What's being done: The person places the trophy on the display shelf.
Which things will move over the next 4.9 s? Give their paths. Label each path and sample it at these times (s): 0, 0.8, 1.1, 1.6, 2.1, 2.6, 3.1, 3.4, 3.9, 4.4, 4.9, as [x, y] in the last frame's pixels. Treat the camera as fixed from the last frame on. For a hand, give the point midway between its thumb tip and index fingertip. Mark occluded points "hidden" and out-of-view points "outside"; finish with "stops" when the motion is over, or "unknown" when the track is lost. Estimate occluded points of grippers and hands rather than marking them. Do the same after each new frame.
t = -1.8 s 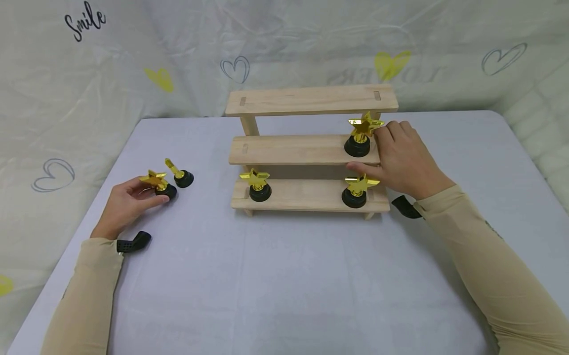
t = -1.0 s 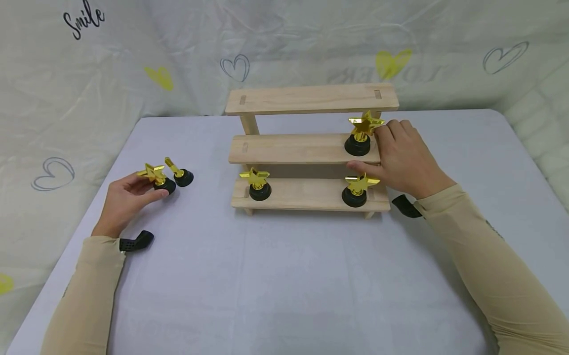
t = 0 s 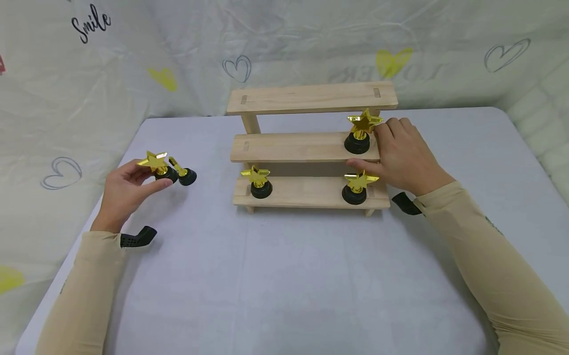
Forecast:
gold star trophy with black base: [160, 168] [167, 158] [175, 153] [192, 146] [209, 140] [224, 137] [241, 137] [248, 136] [256, 135] stops
left hand: [171, 174] [180, 164] [187, 159] [204, 153] [220, 145] [236, 143] [251, 143] [258, 141] [266, 141] stops

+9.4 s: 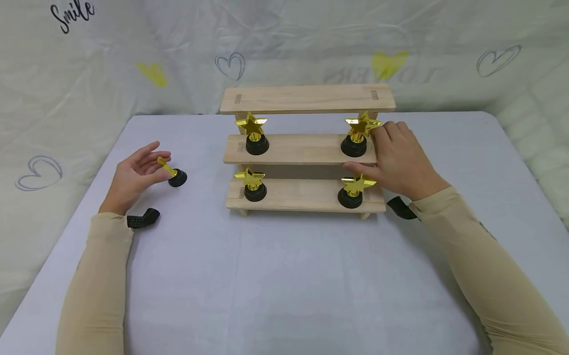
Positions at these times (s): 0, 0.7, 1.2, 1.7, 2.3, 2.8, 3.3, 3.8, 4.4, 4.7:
gold star trophy with black base: [172, 173] [173, 172] [176, 173] [176, 172] [177, 174] [176, 173] [176, 172] [181, 170] stops
left hand: [171, 158] [180, 169] [184, 171] [185, 172] [186, 174] [184, 175] [184, 175] [190, 175] stops

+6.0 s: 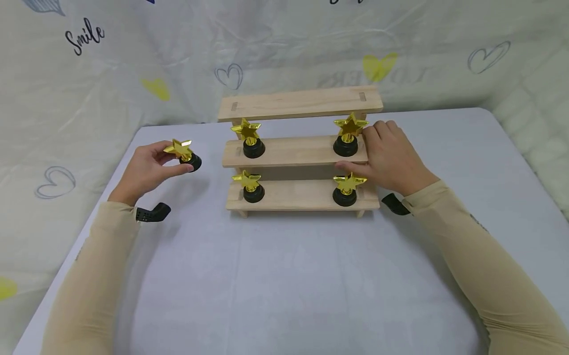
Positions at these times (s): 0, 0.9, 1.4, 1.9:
gold star trophy with black base: [185, 156] [186, 134] [187, 113] hidden
left hand: [196, 160] [198, 138] [200, 119] unknown

